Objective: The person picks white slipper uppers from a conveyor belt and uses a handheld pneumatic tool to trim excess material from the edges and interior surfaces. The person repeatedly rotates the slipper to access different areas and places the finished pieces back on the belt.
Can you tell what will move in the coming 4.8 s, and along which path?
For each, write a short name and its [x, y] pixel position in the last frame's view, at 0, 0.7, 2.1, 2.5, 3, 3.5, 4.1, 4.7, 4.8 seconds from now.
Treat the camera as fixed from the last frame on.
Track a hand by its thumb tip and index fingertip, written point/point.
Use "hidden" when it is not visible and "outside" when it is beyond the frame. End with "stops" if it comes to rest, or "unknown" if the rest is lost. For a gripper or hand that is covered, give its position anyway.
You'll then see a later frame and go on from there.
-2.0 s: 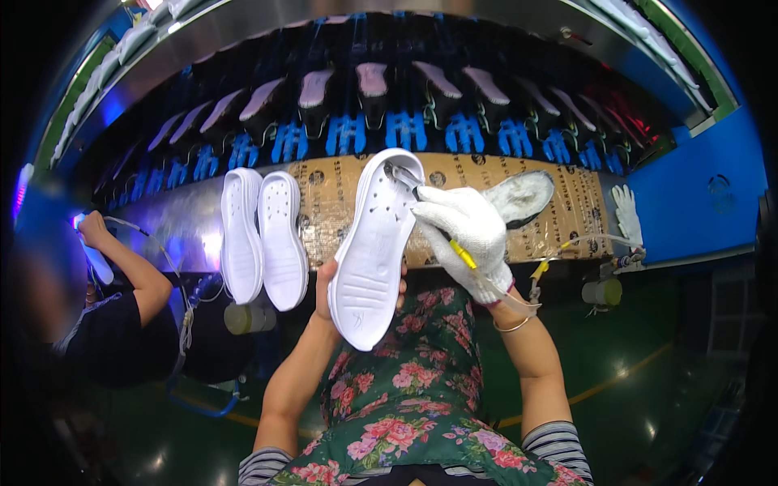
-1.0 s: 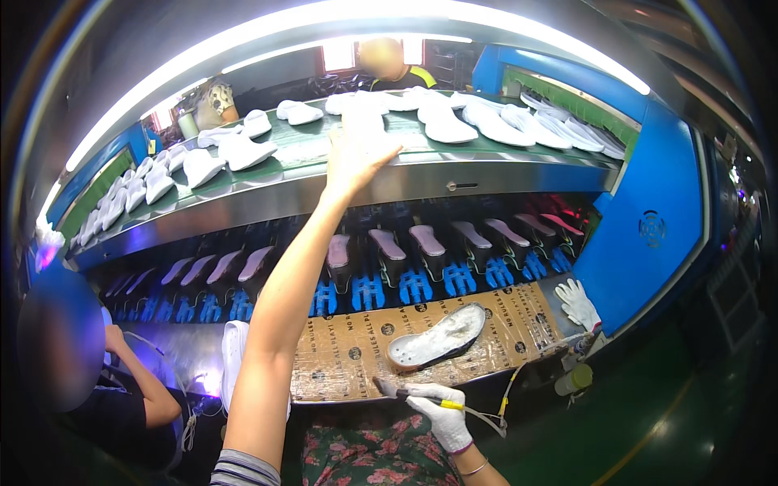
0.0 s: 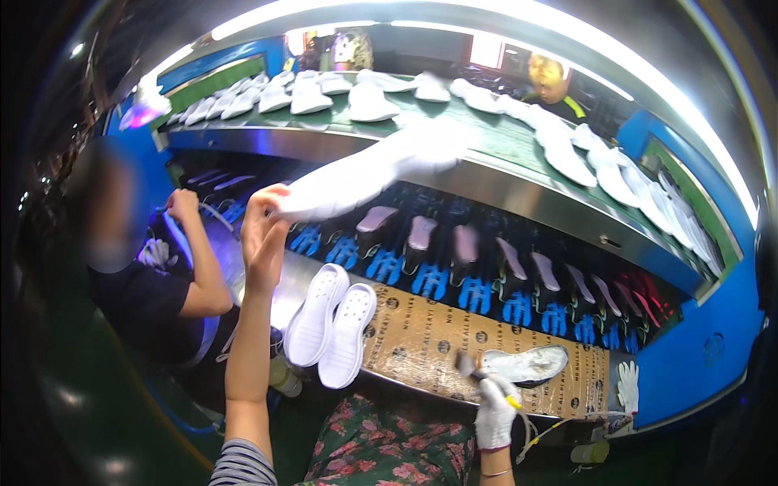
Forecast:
white shoe sole: [371, 173] [394, 419] [375, 371] [366, 349] [368, 335] [404, 336] [398, 319] [402, 388] [410, 382]
yellow-handled brush tool with hose: [492, 386] [427, 390] [396, 415] [399, 412] [392, 426] [400, 414] [447, 389] [444, 382] [446, 378]
left hand: [285, 225]/[277, 206] [377, 393]/[406, 405] [343, 363]/[393, 368] [322, 347]/[394, 370] [317, 322]/[386, 337] [359, 310]/[417, 339] [378, 310]/[402, 310] [360, 396]/[414, 385] [372, 386]/[424, 384]
right hand: [485, 383]/[488, 375] [418, 399]/[420, 388] [385, 418]/[381, 406] [387, 418]/[383, 406] [381, 432]/[378, 422] [384, 419]/[382, 409] [440, 391]/[440, 380] [437, 384]/[438, 372] [435, 382]/[439, 370]

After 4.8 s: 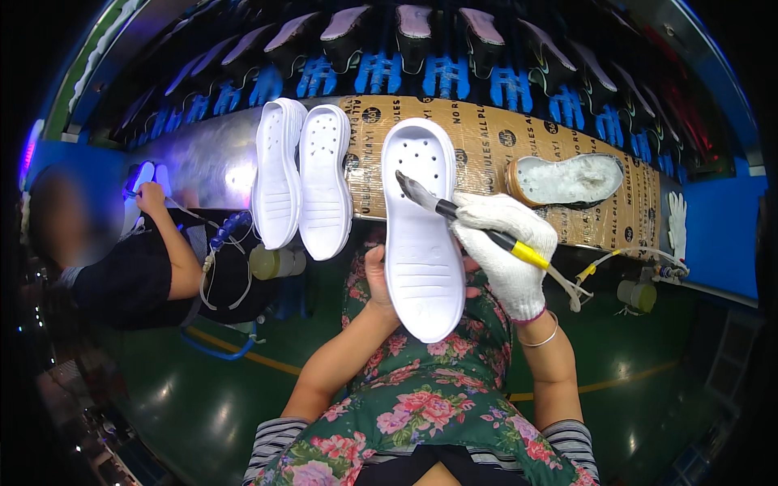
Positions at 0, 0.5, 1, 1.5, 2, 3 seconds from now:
white shoe sole: [422, 231] [418, 228] [388, 205] [361, 172] [382, 155] [451, 159]
yellow-handled brush tool with hose: [474, 222] [430, 258] [439, 235] [430, 274] [414, 308] [415, 305]
left hand: [372, 247]/[445, 220] [384, 245]/[433, 227] [336, 222]/[401, 187] [314, 197]/[398, 167] [309, 176]/[416, 152] [332, 158]/[445, 155]
right hand: [459, 230]/[460, 210] [421, 266]/[404, 249] [428, 244]/[420, 228] [416, 290]/[406, 276] [408, 318]/[396, 315] [405, 322]/[393, 314]

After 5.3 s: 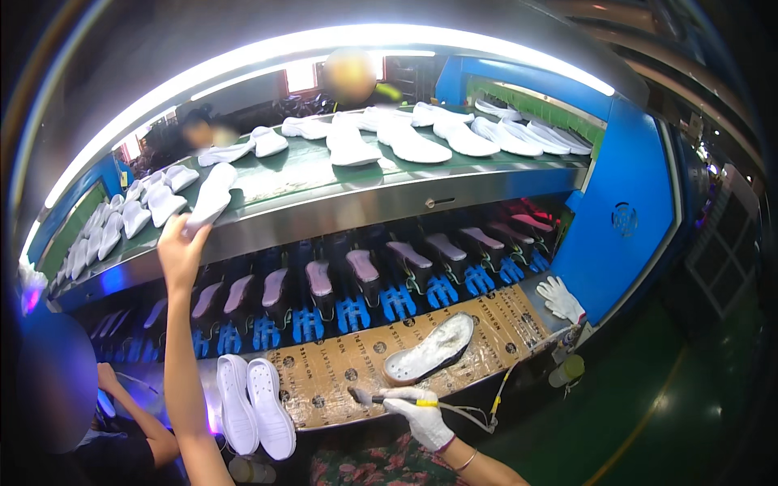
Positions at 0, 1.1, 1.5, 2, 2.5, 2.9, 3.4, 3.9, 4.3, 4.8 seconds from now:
white shoe sole: [212, 197] [350, 454] [345, 437] [316, 438] [295, 425] [271, 410] [280, 396] [333, 398] [323, 377] [325, 435]
yellow-handled brush tool with hose: [394, 400] [354, 424] [335, 420] [330, 453] [333, 435] [328, 460] [340, 470] [337, 465] [359, 428] [352, 416]
left hand: [203, 228]/[192, 221] [309, 447]/[367, 442] [305, 435]/[350, 416] [279, 438]/[322, 416] [258, 426]/[316, 411] [236, 418]/[294, 401] [236, 393]/[301, 377] [294, 388]/[335, 394] [291, 368]/[325, 364] [287, 438]/[323, 420]
right hand: [387, 404]/[382, 396] [350, 433]/[342, 424] [334, 430]/[318, 418] [333, 459]/[318, 454] [332, 453]/[319, 445] [330, 468]/[315, 463] [339, 477]/[322, 472] [341, 473]/[323, 468] [356, 435]/[350, 428] [350, 422]/[345, 414]

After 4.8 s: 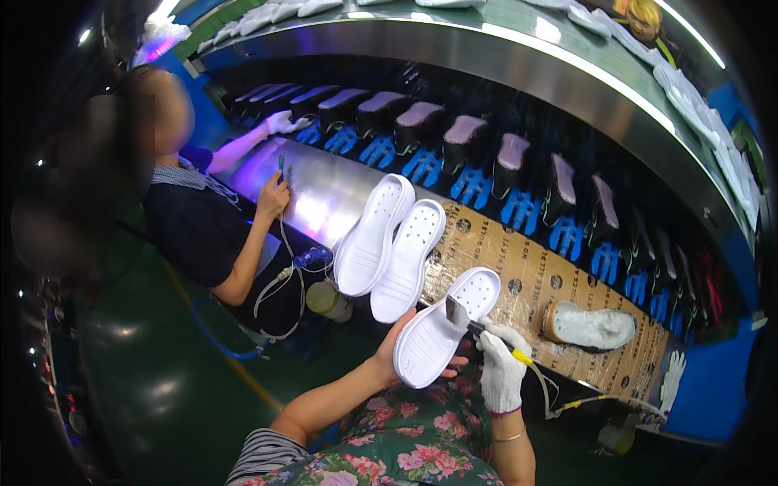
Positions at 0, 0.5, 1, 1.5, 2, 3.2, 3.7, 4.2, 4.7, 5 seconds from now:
white shoe sole: [445, 328] [453, 320] [444, 325] [442, 292] [432, 273] [515, 306] [502, 277] [476, 288] [502, 284] [658, 108]
yellow-handled brush tool with hose: [490, 334] [496, 328] [490, 333] [452, 350] [468, 361] [443, 392] [467, 364] [491, 352] [547, 377] [552, 366]
left hand: [404, 305]/[455, 313] [400, 311]/[464, 311] [408, 323]/[452, 315] [395, 293]/[459, 288] [387, 272]/[463, 272] [449, 277]/[513, 293] [424, 255]/[508, 281] [434, 264]/[481, 278] [433, 299]/[516, 278] [594, 66]/[651, 111]
right hand: [483, 339]/[485, 327] [481, 338]/[484, 317] [473, 341]/[478, 324] [444, 354]/[445, 339] [447, 364]/[446, 353] [432, 397]/[427, 386] [444, 376]/[447, 368] [472, 358]/[476, 351] [531, 385]/[540, 377] [540, 366]/[545, 356]

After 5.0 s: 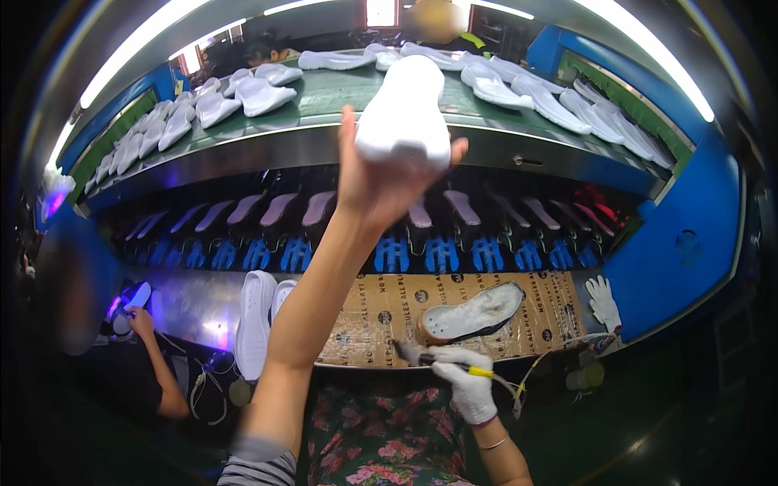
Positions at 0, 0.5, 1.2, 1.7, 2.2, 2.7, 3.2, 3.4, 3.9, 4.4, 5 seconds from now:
white shoe sole: [405, 115] [419, 75] [442, 77] [442, 77] hidden hidden hidden hidden hidden hidden hidden
white shoe sole: [264, 96] [264, 96] [256, 100] [298, 353] [360, 407] [353, 382] [333, 378] [328, 373] [299, 356] [291, 340] [331, 323]
yellow-handled brush tool with hose: [445, 362] [429, 372] [415, 366] [411, 343] [378, 372] [346, 371] [348, 389] [342, 392] [348, 402] [342, 424] [343, 412]
left hand: [334, 121]/[413, 118] [447, 100]/[398, 51] [257, 126]/[247, 121] [245, 306]/[245, 292] [323, 388]/[384, 394] [311, 373]/[361, 359] [297, 370]/[345, 354] [293, 364]/[341, 348] [264, 356]/[334, 348] [248, 339]/[307, 317] [281, 307]/[357, 322]
right hand: [433, 367]/[433, 358] [417, 376]/[416, 367] [409, 369]/[407, 360] [401, 350]/[398, 339] [367, 378]/[365, 370] [347, 383]/[330, 368] [348, 398]/[335, 385] [345, 401]/[332, 393] [345, 408]/[332, 399] [341, 431]/[326, 423] [345, 420]/[326, 412]

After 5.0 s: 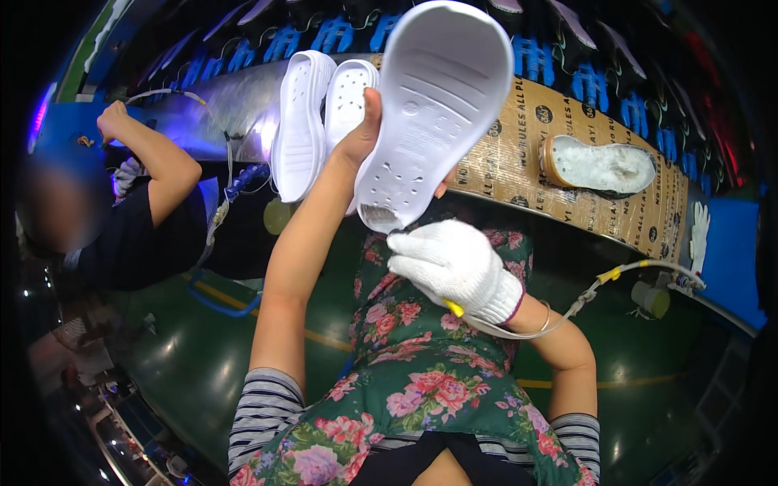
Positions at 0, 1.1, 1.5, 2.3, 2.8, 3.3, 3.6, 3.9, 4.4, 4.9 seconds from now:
white shoe sole: [428, 122] [395, 197] [436, 197] [412, 184] [393, 147] [389, 123] [414, 116] [460, 120] [502, 151] [486, 118]
yellow-handled brush tool with hose: [417, 261] [489, 192] [485, 202] [437, 222] [441, 216] [444, 251] [454, 247] [447, 271] [450, 275] [434, 282]
left hand: [339, 93]/[463, 127] [386, 191]/[408, 161] [367, 200]/[456, 189] [366, 201]/[427, 180] [335, 169]/[420, 135] [325, 149]/[420, 118] [320, 133]/[443, 119] [335, 133]/[472, 138] [365, 134]/[489, 139] [342, 106]/[486, 134]
right hand: [417, 272]/[395, 262] [486, 193]/[487, 176] [470, 218]/[469, 193] [432, 231]/[420, 210] [430, 230]/[422, 211] [427, 262]/[415, 248] [429, 267]/[419, 256] [430, 285]/[424, 277] [436, 293]/[418, 283] [424, 285]/[415, 275]

